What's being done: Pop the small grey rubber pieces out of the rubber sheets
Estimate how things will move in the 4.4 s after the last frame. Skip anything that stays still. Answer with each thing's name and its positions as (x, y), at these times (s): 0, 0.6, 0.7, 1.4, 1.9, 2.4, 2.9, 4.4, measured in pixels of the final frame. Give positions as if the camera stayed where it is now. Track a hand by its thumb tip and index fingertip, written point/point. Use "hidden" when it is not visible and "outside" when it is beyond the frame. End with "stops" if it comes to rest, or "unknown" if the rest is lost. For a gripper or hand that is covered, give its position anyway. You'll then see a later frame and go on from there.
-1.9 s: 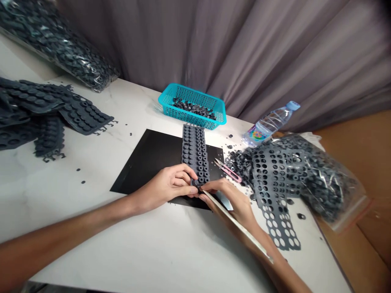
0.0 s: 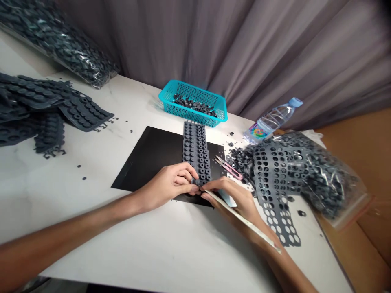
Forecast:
right hand: (206, 195)/(203, 191) (205, 192)/(201, 186) (204, 192)/(199, 184) (206, 189)/(204, 182) (206, 194)/(204, 190) (205, 192)/(202, 189) (204, 190)/(201, 183) (206, 193)/(205, 188)

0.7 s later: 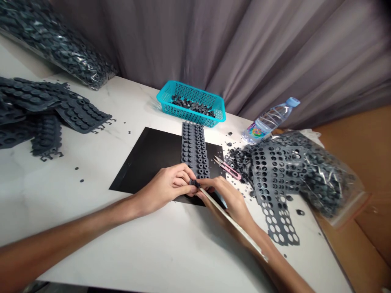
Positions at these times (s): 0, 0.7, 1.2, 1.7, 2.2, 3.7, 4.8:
right hand: (202, 193)/(198, 185) (204, 190)/(203, 183) (205, 195)/(202, 192) (203, 193)/(201, 190) (203, 191)/(200, 184) (204, 194)/(204, 189) (205, 195)/(203, 191)

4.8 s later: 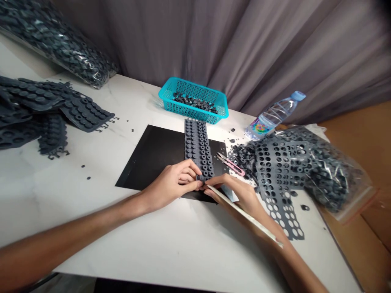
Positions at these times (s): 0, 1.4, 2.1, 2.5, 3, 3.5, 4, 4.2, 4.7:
long pale wooden stick: (244, 215) (241, 216) (243, 213) (244, 214) (243, 215) (241, 219) (232, 226) (232, 219) (244, 216)
right hand: (210, 191)/(207, 187) (211, 182)/(207, 175) (209, 188)/(209, 185) (209, 191)/(208, 186) (208, 193)/(206, 189) (207, 188)/(203, 183) (205, 187)/(204, 181) (210, 181)/(208, 173) (210, 188)/(207, 184)

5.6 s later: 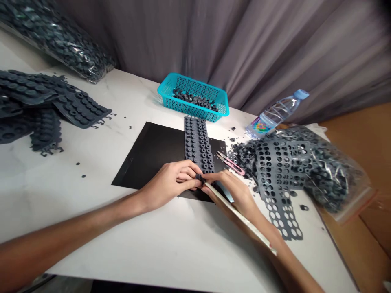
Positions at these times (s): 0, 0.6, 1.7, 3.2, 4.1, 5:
right hand: (206, 187)/(203, 179) (206, 183)/(202, 176) (209, 187)/(208, 185) (205, 192)/(207, 187) (206, 188)/(204, 180) (212, 181)/(209, 174)

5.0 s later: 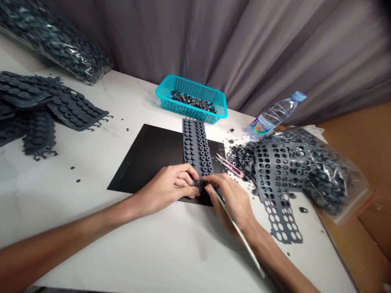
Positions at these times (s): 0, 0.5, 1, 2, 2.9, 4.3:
long pale wooden stick: (236, 228) (262, 191) (246, 217) (241, 213) (238, 219) (239, 212)
left hand: (200, 191)/(198, 183) (201, 190)/(198, 182) (202, 199)/(195, 185) (199, 185)/(199, 178) stops
right hand: (211, 185)/(207, 178) (244, 168)/(245, 160) (211, 189)/(211, 188) (207, 193)/(205, 189) (208, 184)/(203, 178) (206, 190)/(203, 183)

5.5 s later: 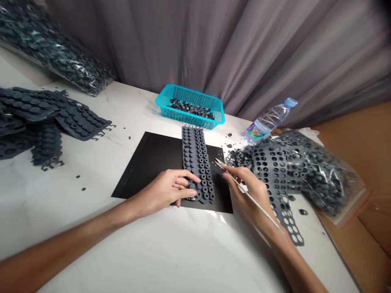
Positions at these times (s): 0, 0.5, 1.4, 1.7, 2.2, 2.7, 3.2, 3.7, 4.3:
long pale wooden stick: (254, 200) (242, 215) (240, 221) (237, 224) (242, 226) (257, 195) (247, 217) (243, 219) (241, 229)
right hand: (226, 176)/(222, 169) (209, 198)/(206, 195) (205, 199)/(203, 194) (204, 200)/(198, 190) (207, 198)/(203, 189) (232, 170)/(229, 168) (211, 203)/(210, 198) (209, 203)/(207, 198) (205, 198)/(201, 190)

